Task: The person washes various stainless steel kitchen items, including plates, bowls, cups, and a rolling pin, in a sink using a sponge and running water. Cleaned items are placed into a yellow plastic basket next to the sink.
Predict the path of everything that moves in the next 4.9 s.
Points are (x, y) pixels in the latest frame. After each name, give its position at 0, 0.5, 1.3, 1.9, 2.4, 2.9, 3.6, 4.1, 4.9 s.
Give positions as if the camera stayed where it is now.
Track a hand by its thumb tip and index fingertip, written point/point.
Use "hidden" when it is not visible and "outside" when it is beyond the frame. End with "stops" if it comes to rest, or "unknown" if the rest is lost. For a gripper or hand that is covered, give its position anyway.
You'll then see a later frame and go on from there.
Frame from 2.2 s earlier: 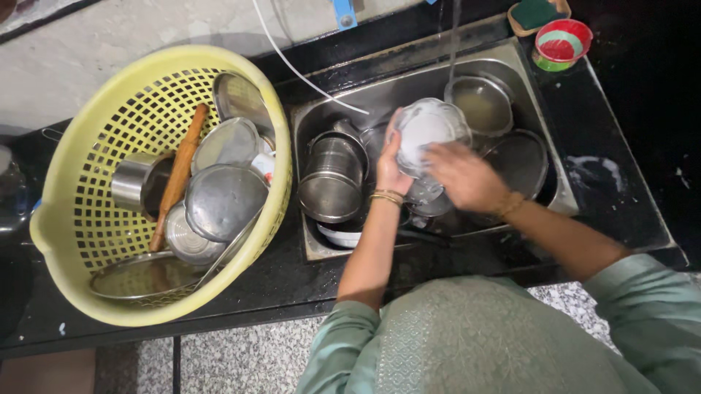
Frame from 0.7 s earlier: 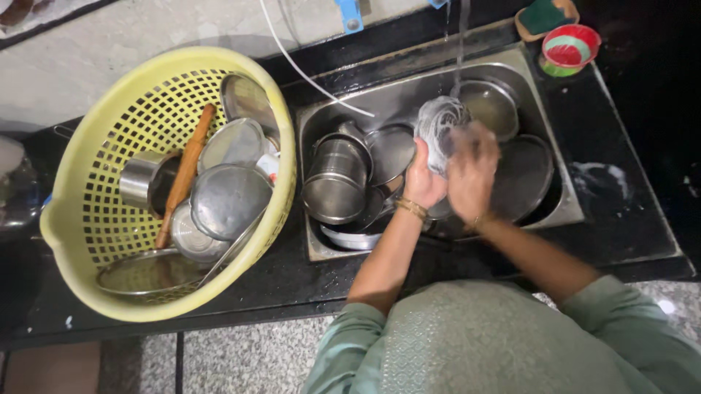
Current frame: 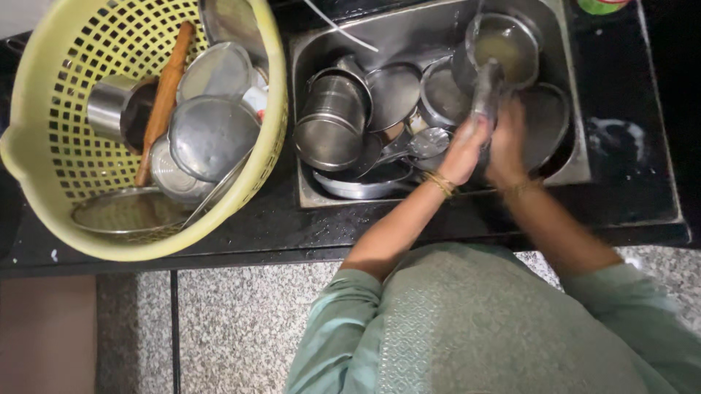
scalloped steel plate: (485, 106) (483, 138) (520, 141) (625, 128) (614, 108) stops
slotted steel serving spoon: (423, 143) (423, 143) (423, 143) (422, 133) (422, 128) (403, 112) (472, 74) (486, 101) (511, 149)
thin grey scrubbing cloth: (496, 116) (500, 155) (532, 152) (610, 145) outside outside (606, 16) (545, 165) (493, 162)
left hand: (485, 124)/(492, 119) (451, 119)/(465, 110) (484, 129)/(492, 116) (444, 138)/(442, 132) (401, 144)/(398, 150) (400, 147)/(390, 144) (440, 120)/(442, 111) (436, 51)/(434, 53) (472, 169)/(467, 166)
right hand: (506, 99)/(506, 84) (491, 162)/(496, 147) (499, 181)/(510, 146) (580, 152)/(609, 143) outside outside (603, 35)/(613, 17) (551, 175)/(561, 160) (502, 176)/(493, 149)

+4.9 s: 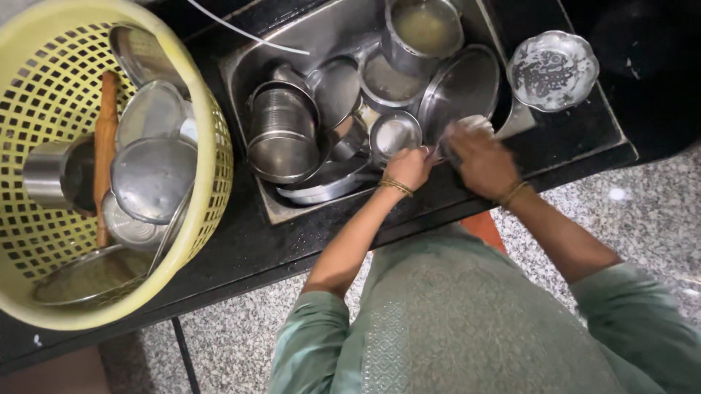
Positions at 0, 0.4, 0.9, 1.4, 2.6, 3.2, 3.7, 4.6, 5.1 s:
slotted steel serving spoon: (460, 137) (469, 140) (466, 139) (472, 143) (469, 135) (437, 55) (437, 65) (436, 82) (425, 85)
thin grey scrubbing cloth: (452, 144) (521, 115) (481, 134) (518, 143) (513, 117) (448, 66) (446, 64) (439, 22) (439, 42)
left hand: (435, 155)/(430, 152) (442, 161)/(430, 160) (446, 159)/(430, 161) (450, 160)/(432, 164) (437, 159)/(432, 156) (426, 115)/(427, 121) (430, 122)/(438, 115) (429, 131)/(439, 124) (441, 134)/(448, 123)
right hand: (465, 156)/(449, 132) (480, 147)/(474, 118) (476, 155)/(467, 135) (494, 161)/(492, 139) (491, 148)/(478, 124) (425, 124)/(412, 95) (411, 95)/(397, 59) (434, 33)/(425, 25) (436, 25)/(437, 45)

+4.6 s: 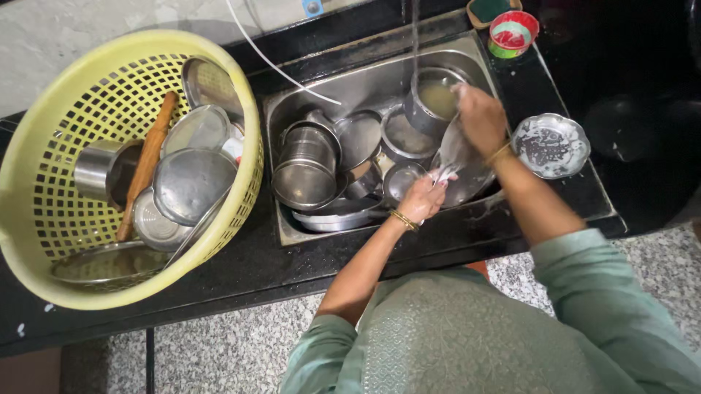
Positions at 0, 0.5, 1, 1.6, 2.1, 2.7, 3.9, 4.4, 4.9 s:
slotted steel serving spoon: (455, 142) (446, 141) (444, 144) (421, 138) (420, 137) (412, 134) (395, 148) (547, 161) (424, 198)
small round steel plate: (403, 184) (403, 184) (403, 184) (403, 184) (403, 184) (403, 184) (403, 184) (415, 193) (415, 186)
thin grey scrubbing cloth: (461, 96) (460, 112) (473, 105) (449, 153) (433, 123) (423, 126) (434, 179) (495, 200) (471, 156)
left hand: (443, 184)/(453, 179) (454, 188)/(462, 179) (425, 145)/(430, 138) (396, 134)/(414, 130) (402, 128)/(420, 127) (390, 129)/(411, 137) (355, 97)/(373, 118) (414, 179)/(399, 168) (395, 171)/(392, 169)
right hand: (456, 104)/(449, 97) (459, 98)/(458, 114) (462, 99)/(472, 88) (419, 170)/(405, 153) (417, 140)/(415, 117) (405, 131)/(417, 121) (425, 178)/(427, 164) (511, 183)/(500, 181) (464, 142)/(461, 142)

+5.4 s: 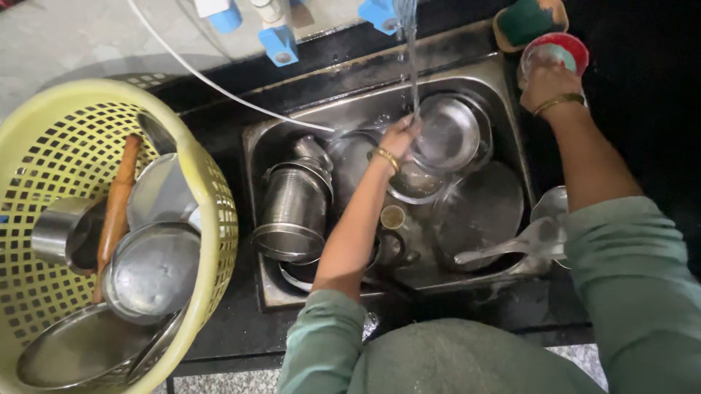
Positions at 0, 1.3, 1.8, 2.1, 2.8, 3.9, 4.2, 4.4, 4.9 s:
small round steel plate: (445, 134) (414, 161) (418, 200) (427, 201) (422, 192) (431, 120) (416, 149) (401, 146) (410, 154)
thin grey scrubbing cloth: (544, 60) hidden (455, 195) (435, 236) (423, 179) (544, 54) stops
left hand: (421, 124)/(423, 120) (394, 156)/(401, 136) (389, 183)/(393, 167) (382, 181)/(398, 165) (373, 182)/(429, 174) (405, 93)/(426, 93) (389, 131)/(407, 129) (373, 136)/(395, 130) (386, 133)/(411, 120)

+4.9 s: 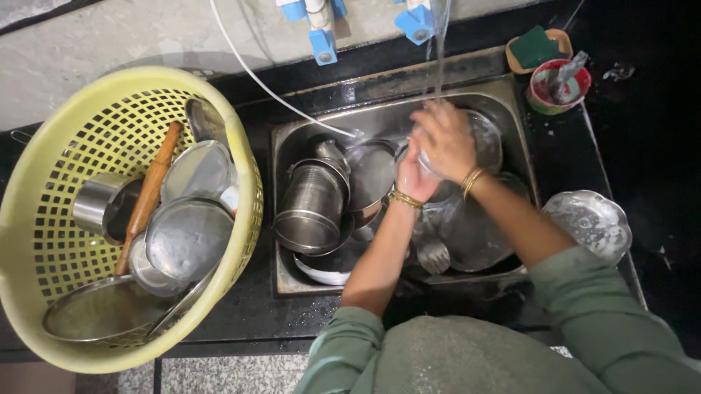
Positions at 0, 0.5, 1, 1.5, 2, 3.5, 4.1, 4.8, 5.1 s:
slotted steel serving spoon: (432, 254) (432, 254) (432, 254) (432, 254) (432, 254) (442, 254) (482, 244) (503, 236) (458, 204)
small round steel plate: (434, 153) (463, 133) (461, 122) (451, 130) (430, 134) (460, 93) (419, 115) (221, 187) (213, 217)
left hand: (409, 137)/(434, 126) (439, 97)/(453, 101) (434, 108)/(439, 94) (421, 126)/(428, 111) (406, 127)/(413, 119) (433, 133)/(439, 124) (406, 123)/(393, 120) (188, 162)/(189, 168) (204, 170)/(179, 152)
right hand: (426, 137)/(425, 119) (491, 139)/(489, 141) (465, 171)/(452, 155) (437, 170)/(422, 147) (438, 172)/(419, 157) (437, 243)/(442, 245) (498, 231)/(496, 225) (522, 231)/(522, 227) (486, 201)/(481, 192)

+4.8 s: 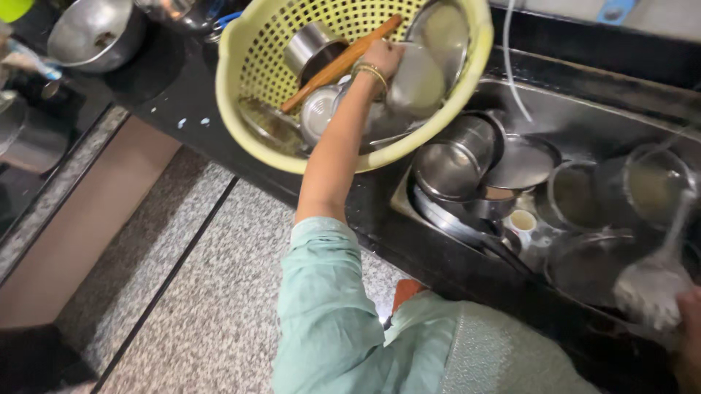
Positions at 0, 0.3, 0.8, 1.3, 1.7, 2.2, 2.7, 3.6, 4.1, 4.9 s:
slotted steel serving spoon: (654, 285) (626, 229) (627, 211) (682, 189) (672, 153) (642, 151) (641, 181) (656, 131) outside (527, 36)
left hand: (400, 42)/(393, 49) (431, 50)/(426, 21) (632, 189)/(624, 168) outside (629, 132)/(647, 128) (569, 127)/(591, 132) (609, 184)/(617, 187) (615, 180)/(610, 195) outside (513, 38)/(506, 36)
right hand: (667, 297)/(666, 296) (651, 248)/(651, 237) (654, 206)/(650, 204) (681, 206)/(688, 210) (650, 175)/(685, 138) (655, 168)/(653, 145) (660, 136)/(666, 130) (634, 160)/(633, 146) (644, 199)/(622, 203) (682, 325)/(691, 320)

